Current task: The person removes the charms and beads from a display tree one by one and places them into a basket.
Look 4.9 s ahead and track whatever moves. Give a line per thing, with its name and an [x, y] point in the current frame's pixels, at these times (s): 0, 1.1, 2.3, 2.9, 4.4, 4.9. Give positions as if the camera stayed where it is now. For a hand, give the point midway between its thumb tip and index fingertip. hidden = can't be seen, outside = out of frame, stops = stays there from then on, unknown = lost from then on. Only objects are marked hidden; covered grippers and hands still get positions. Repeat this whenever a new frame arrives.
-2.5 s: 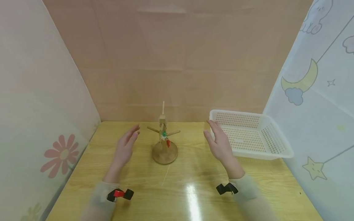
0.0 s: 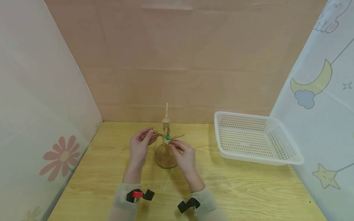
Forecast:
red charm with gold clasp: hidden hidden hidden [171, 150] [180, 142] [183, 140]
right hand: [171, 145] [171, 145] [172, 145] [173, 145] [183, 139] [187, 138]

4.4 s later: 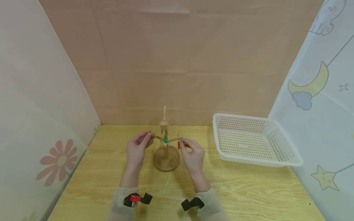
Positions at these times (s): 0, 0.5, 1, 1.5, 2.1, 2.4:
red charm with gold clasp: [179, 145] [182, 143] [186, 142] [187, 141] [202, 138] [212, 136]
right hand: [182, 142] [186, 141] [191, 139] [192, 138] [210, 135] [222, 134]

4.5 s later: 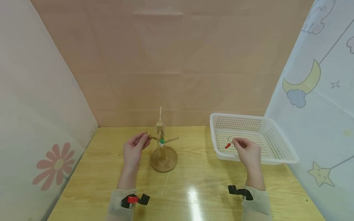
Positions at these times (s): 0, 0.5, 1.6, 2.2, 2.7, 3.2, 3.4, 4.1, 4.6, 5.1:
right hand: [238, 141] [236, 143] [235, 140] [238, 140] [238, 133] [226, 133] [223, 132] [188, 134] [180, 135] [178, 137]

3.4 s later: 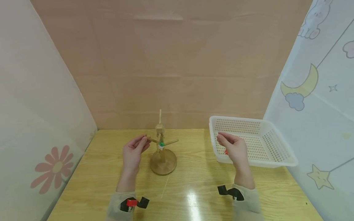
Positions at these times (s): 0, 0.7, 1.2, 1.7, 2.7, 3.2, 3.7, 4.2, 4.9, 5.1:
right hand: [222, 135] [188, 137] [180, 138] [177, 140] [166, 138] stops

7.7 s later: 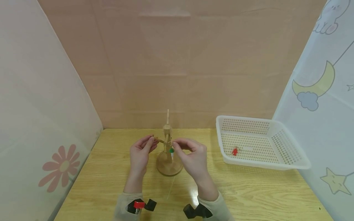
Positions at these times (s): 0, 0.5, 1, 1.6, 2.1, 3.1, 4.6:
green and white charm: [172, 152] [176, 150] [190, 145] [211, 142] [213, 142] [233, 145] [245, 150]
right hand: [175, 145] [181, 143] [197, 138] [217, 136] [220, 136] [245, 137] [255, 143]

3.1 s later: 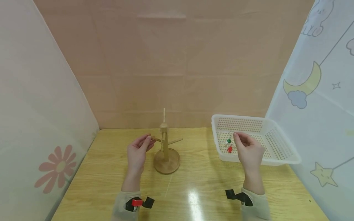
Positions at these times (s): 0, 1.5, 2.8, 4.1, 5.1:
green and white charm: [228, 142] [240, 147] stops
right hand: [239, 135] [249, 140] [253, 144] [240, 136] [225, 138]

